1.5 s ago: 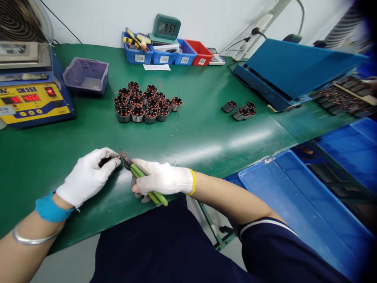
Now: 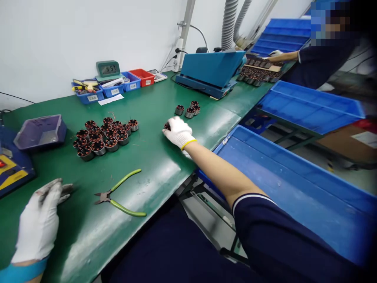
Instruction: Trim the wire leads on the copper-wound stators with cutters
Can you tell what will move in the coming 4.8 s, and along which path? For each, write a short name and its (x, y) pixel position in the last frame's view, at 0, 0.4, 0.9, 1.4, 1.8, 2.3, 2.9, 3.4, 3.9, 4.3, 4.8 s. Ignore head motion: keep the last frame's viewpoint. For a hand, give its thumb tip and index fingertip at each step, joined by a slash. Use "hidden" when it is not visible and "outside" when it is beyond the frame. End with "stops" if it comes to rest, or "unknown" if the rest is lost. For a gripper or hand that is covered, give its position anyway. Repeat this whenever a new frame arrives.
green-handled cutters: (110, 197) (110, 197) (110, 197) (129, 167) (133, 165) stops
copper-wound stator: (168, 127) (182, 118) stops
copper-wound stator: (134, 125) (132, 126) (100, 233) (104, 223) (109, 212) (109, 213) (104, 214) (105, 215) (104, 215) (105, 216) (102, 219)
left hand: (59, 184)/(60, 180) (71, 186)/(65, 182) (105, 248)/(102, 192) (108, 232)/(104, 192) (121, 223)/(99, 184) (117, 213)/(102, 184) (114, 212)/(93, 183) (113, 215)/(96, 182) (111, 221)/(102, 185) (108, 220)/(105, 192) (112, 222)/(109, 203)
right hand: (161, 132)/(164, 125) (132, 130)/(133, 125) (110, 233)/(99, 227) (138, 182)/(136, 173) (122, 226)/(121, 204) (112, 201)/(114, 200) (117, 201)/(118, 193) (107, 197)/(110, 196) (126, 205)/(130, 202) (117, 219)/(113, 202) (117, 217)/(118, 210)

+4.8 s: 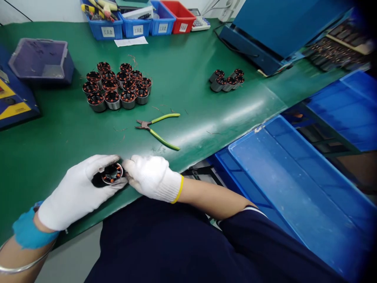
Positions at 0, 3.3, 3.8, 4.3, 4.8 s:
copper-wound stator: (111, 174) (117, 191) (115, 184) (103, 163) (94, 163)
left hand: (122, 179)/(120, 161) (119, 202)/(122, 180) (118, 184)/(117, 169) (110, 164)/(102, 152) (105, 158)/(103, 158)
right hand: (127, 175)/(127, 168) (120, 209)/(136, 201) (123, 187)/(121, 173) (169, 149)/(167, 110) (159, 134)/(162, 127)

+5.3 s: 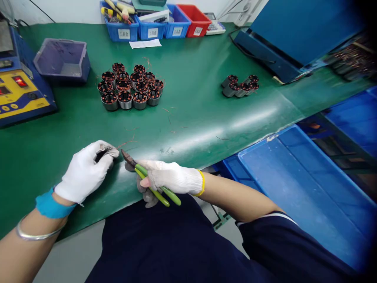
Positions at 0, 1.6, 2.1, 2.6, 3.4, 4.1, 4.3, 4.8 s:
green-handled cutters: (137, 167) (145, 153) stops
copper-wound stator: (103, 156) (110, 152) (223, 91) stops
copper-wound stator: (154, 97) (154, 97) (154, 97) (154, 97) (113, 176) (117, 171) (117, 170) (113, 169)
right hand: (137, 188)/(124, 171) (114, 157)/(112, 142) (210, 124)/(237, 103) (156, 112)/(163, 88) (124, 187)/(119, 169) (133, 167)/(138, 165) (126, 161)/(134, 156) (111, 163)/(120, 155)

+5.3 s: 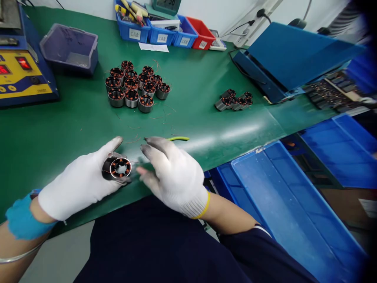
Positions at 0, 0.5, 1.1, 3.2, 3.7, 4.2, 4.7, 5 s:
copper-wound stator: (118, 168) (117, 168) (125, 173) (132, 181) (131, 190) (125, 199) (124, 174) (120, 171)
left hand: (124, 172)/(119, 138) (124, 173)/(123, 145) (130, 173)/(131, 167) (125, 171)/(129, 189) unknown
right hand: (135, 171)/(136, 154) (130, 170)/(129, 167) (142, 174)/(143, 171) (139, 186)/(148, 191) (141, 184)/(146, 187) (133, 186)/(139, 189) (135, 167)/(138, 175) (134, 170)/(131, 159)

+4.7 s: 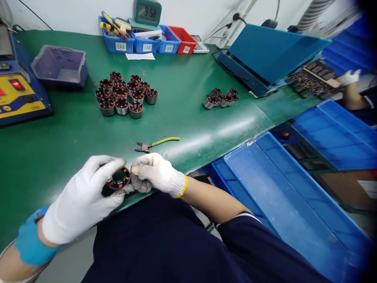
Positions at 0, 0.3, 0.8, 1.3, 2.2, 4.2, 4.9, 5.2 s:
green-handled cutters: (150, 149) (150, 149) (150, 149) (153, 152) (158, 140) (134, 163) (134, 163) (143, 162)
copper-wound stator: (118, 179) (115, 177) (107, 174) (104, 168) (103, 166) (196, 111) (206, 106) (206, 106)
copper-wound stator: (136, 110) (136, 110) (136, 110) (136, 110) (136, 110) (136, 110) (119, 184) (115, 189)
left hand: (116, 181)/(123, 164) (121, 179)/(120, 163) (112, 177)/(112, 167) (113, 165)/(111, 165) (112, 162)/(111, 167) (88, 141)/(88, 140) (102, 152)/(102, 141) (111, 199)/(124, 159)
right hand: (129, 172)/(133, 179) (129, 175)/(125, 165) (161, 165)/(163, 133) (171, 162)/(167, 147) (167, 155)/(160, 135) (191, 114)/(199, 100) (124, 190)/(118, 183) (153, 171)/(145, 163)

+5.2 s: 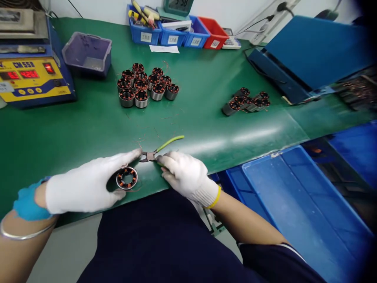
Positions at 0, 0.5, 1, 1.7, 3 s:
green-handled cutters: (155, 156) (167, 145) stops
copper-wound stator: (126, 178) (130, 168) stops
left hand: (122, 188)/(137, 150) (142, 175)/(136, 156) (143, 173)/(134, 162) (142, 176)/(131, 165) (135, 170)/(140, 158)
right hand: (164, 167)/(156, 157) (137, 170)/(143, 167) (138, 160)/(140, 158) (142, 163)/(146, 165) (141, 174)/(144, 174)

